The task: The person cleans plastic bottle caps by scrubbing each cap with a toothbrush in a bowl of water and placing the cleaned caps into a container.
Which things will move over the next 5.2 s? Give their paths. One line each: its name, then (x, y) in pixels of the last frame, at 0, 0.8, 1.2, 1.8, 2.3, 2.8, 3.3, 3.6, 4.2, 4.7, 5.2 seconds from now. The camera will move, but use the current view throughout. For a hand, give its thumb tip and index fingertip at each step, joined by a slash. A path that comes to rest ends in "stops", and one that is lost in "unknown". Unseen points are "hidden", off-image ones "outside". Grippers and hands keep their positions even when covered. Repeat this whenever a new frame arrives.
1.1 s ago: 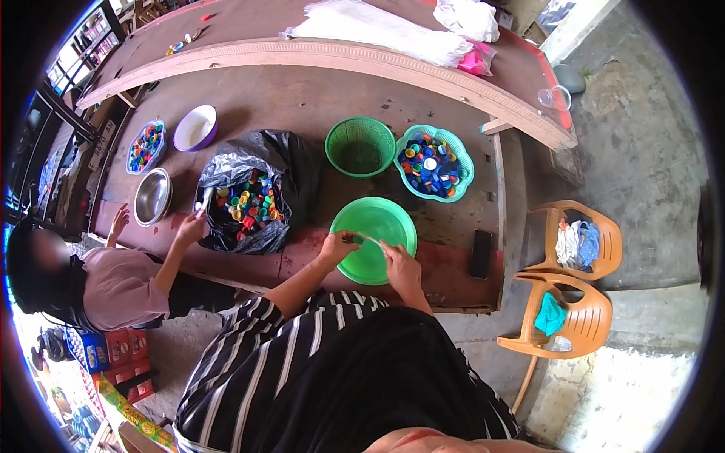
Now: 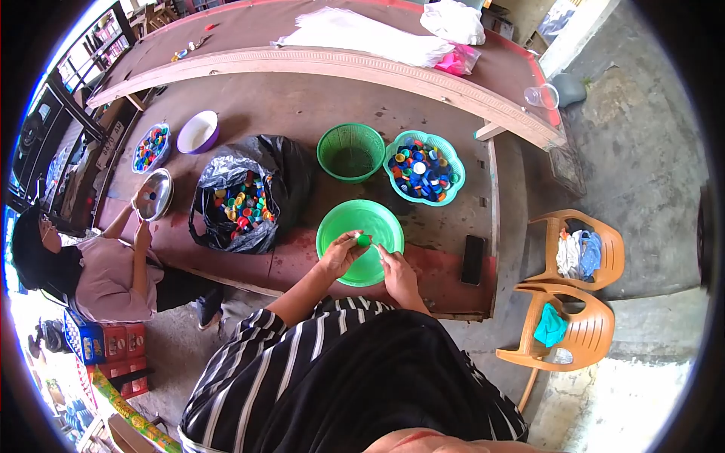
white toothbrush: (379, 251) (378, 250) (362, 241) (367, 240) (369, 241) (359, 235) (358, 245) (363, 242) (360, 242) (358, 240) (364, 241)
green bottle cap: (364, 240) (350, 234) (344, 232) (346, 232) (347, 234) (346, 233) (340, 232) (347, 238) stops
left hand: (356, 235)/(361, 232) (340, 249)/(349, 245) (354, 246)/(350, 227) (348, 233)/(348, 228) (343, 227)/(350, 229) (342, 223)/(348, 230) (336, 222)/(343, 228) (342, 227)/(349, 237) (349, 236)/(346, 231) (349, 243)/(349, 233) (344, 240)/(346, 233)
right hand: (384, 264)/(380, 248) (384, 266)/(385, 252) (372, 261)/(370, 244) (376, 251)/(376, 240) (375, 248)/(376, 243) (368, 246)/(370, 241) (367, 255)/(366, 244) (367, 258)/(367, 245) (368, 261)/(368, 247) (364, 259)/(364, 245) (368, 252)/(367, 241)

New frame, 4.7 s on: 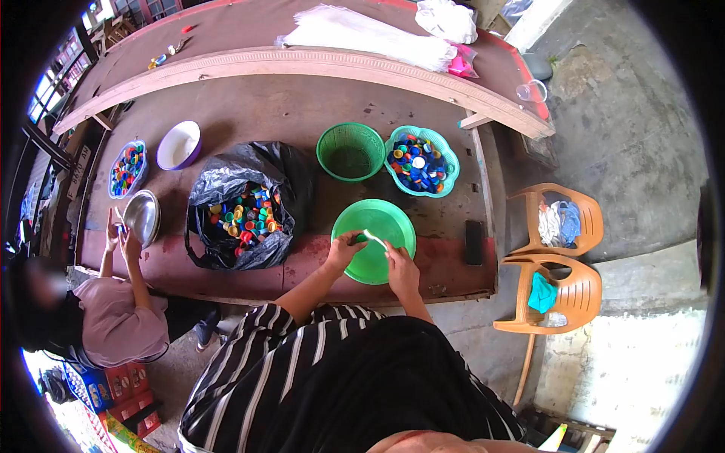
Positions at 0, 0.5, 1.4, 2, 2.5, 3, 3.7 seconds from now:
white toothbrush: (378, 240) (381, 240) (371, 239) (374, 238) (379, 247) (365, 247) (380, 241)
left hand: (367, 244)/(364, 233) (358, 241)/(359, 234) (360, 241)/(355, 232) (360, 244)/(356, 233) (359, 247)/(356, 234) (360, 249)/(355, 237) (356, 234)/(360, 231)

